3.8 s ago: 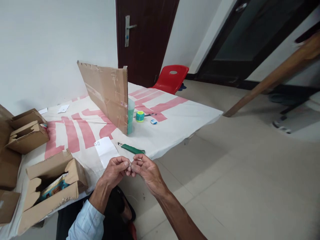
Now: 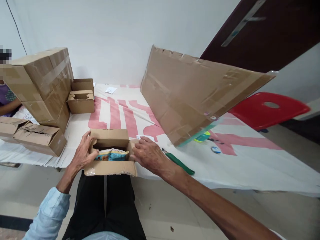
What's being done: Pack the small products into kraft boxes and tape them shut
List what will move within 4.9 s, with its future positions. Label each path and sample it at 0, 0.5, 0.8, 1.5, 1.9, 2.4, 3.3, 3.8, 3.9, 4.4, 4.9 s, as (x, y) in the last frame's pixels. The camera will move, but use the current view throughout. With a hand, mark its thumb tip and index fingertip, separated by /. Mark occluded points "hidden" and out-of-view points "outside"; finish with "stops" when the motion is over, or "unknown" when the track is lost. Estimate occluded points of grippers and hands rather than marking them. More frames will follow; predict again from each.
open kraft box with notched flaps: (110, 155) (109, 156) (111, 157) (111, 157) (111, 157) (111, 157) (113, 155) (114, 154) (115, 154) (114, 155) (125, 145)
blue snack packet: (112, 156) (105, 157) (116, 149) (133, 119) (113, 127) (116, 120) (91, 117) (86, 108) (88, 105) stops
left hand: (95, 151)/(97, 140) (92, 147)/(92, 136) (93, 143)/(94, 135) (105, 125)/(104, 118) (103, 128)/(99, 128) (104, 121)/(100, 120) (86, 122)/(83, 121) (86, 120)/(84, 115) (91, 121)/(90, 116) (93, 116)/(91, 112) (106, 156)/(105, 136)
right hand: (128, 154)/(132, 156) (117, 151)/(117, 153) (130, 137)/(130, 140) (150, 117)/(137, 117) (122, 122)/(123, 125) (126, 116)/(125, 118) unknown

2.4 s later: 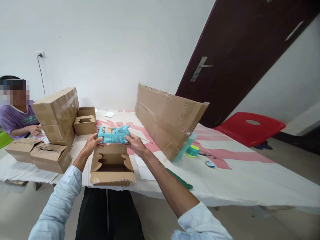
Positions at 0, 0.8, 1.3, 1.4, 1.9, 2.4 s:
open kraft box with notched flaps: (113, 167) (114, 166) (115, 166) (116, 166) (115, 166) (124, 159)
blue snack packet: (114, 135) (96, 135) (92, 129) (93, 126) stops
left hand: (106, 137)/(103, 137) (92, 140)/(88, 140) (91, 139)/(90, 135) (95, 140)/(94, 136) (97, 136)/(95, 132) (108, 168)/(108, 152)

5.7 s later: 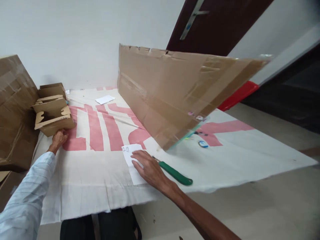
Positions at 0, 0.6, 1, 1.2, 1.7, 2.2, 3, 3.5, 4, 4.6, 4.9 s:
white paper with several scribbles: (105, 99) (104, 99) (105, 99) (103, 97) (120, 113) (133, 132) (118, 193) (106, 187) (108, 185) (106, 183) (108, 181)
white paper with a corner number: (135, 162) (135, 162) (135, 162) (135, 162) (135, 162) (135, 162) (135, 162) (138, 162) (137, 162) (133, 133) (139, 132)
left hand: (68, 134)/(67, 132) (72, 135)/(72, 136) (73, 135)/(73, 137) (73, 136)/(73, 137) (71, 137)/(72, 136) (104, 149)/(101, 134) (111, 191)/(105, 196) (101, 190)/(99, 192) (103, 188)/(100, 192) (103, 188)/(100, 189) (105, 186)/(102, 188)
right hand: (133, 159)/(128, 157) (102, 110)/(102, 110) (102, 106)/(102, 106) (108, 98)/(107, 99) (134, 109)/(136, 104) (146, 130)/(144, 126) (145, 147)/(142, 149) (141, 157)/(146, 156) (136, 157)/(142, 153) (144, 130)/(146, 132) (146, 123)/(144, 124)

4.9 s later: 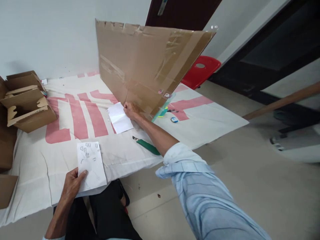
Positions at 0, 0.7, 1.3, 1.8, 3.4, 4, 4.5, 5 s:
white paper with several scribbles: (91, 165) (118, 145) (115, 155) stops
green utility knife: (147, 146) (151, 144) (156, 147) (156, 147) (158, 151) (159, 142) (165, 147) (161, 154)
closed kraft box with torn seam: (7, 191) (7, 191) (7, 191) (7, 191) (61, 197) (63, 179) (63, 192) (60, 210)
left hand: (89, 171)/(88, 173) (117, 152)/(112, 148) (119, 172)/(120, 168) outside (49, 221)/(33, 195) (47, 202)/(33, 177) (48, 212)/(39, 184) (65, 230)/(48, 186)
right hand: (125, 109)/(124, 109) (150, 147)/(150, 144) (140, 149)/(137, 145) (128, 172)/(123, 167) (160, 153)/(159, 148) (161, 146)/(159, 141) (171, 149)/(166, 148) (161, 153)/(159, 150)

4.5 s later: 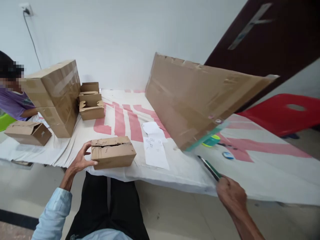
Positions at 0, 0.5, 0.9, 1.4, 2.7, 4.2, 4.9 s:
green utility knife: (211, 170) (205, 173) stops
closed kraft box with torn seam: (113, 153) (125, 154) (128, 155) (131, 153) (129, 154) (114, 149) (114, 149)
small white label sticker: hidden (98, 156) (102, 160) (112, 156) (124, 154) (134, 159) (138, 177)
left hand: (98, 162)/(95, 144) (110, 174)/(105, 145) (112, 175)/(104, 143) (114, 174)/(110, 144) (126, 172)/(125, 145) (95, 156)/(94, 150) (137, 173)/(133, 177)
right hand: (220, 176)/(212, 175) (204, 174)/(201, 172) (155, 157)/(153, 151) (152, 153)/(150, 150) (125, 153)/(127, 158) (138, 156)/(139, 164) (145, 181)/(139, 184)

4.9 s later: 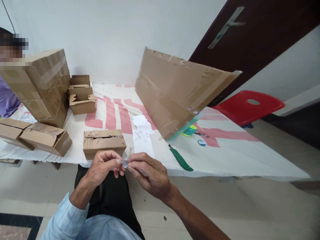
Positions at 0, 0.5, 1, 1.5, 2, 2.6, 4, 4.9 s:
small white label sticker: (125, 163) (126, 158) (129, 157) (129, 157) (120, 152) (125, 158) (126, 153) (125, 154)
left hand: (124, 160)/(121, 165) (127, 156)/(125, 161) (130, 159)/(129, 160) (127, 158)/(126, 161) (121, 153)/(119, 155) (124, 158)/(124, 160) (126, 153)/(125, 157) (125, 154)/(124, 158)
right hand: (131, 167)/(126, 169) (140, 156)/(136, 159) (131, 157)/(131, 165) (131, 155)/(131, 163) (147, 148)/(139, 155) (142, 154)/(136, 155) (171, 127)/(168, 128) (189, 136)/(188, 135)

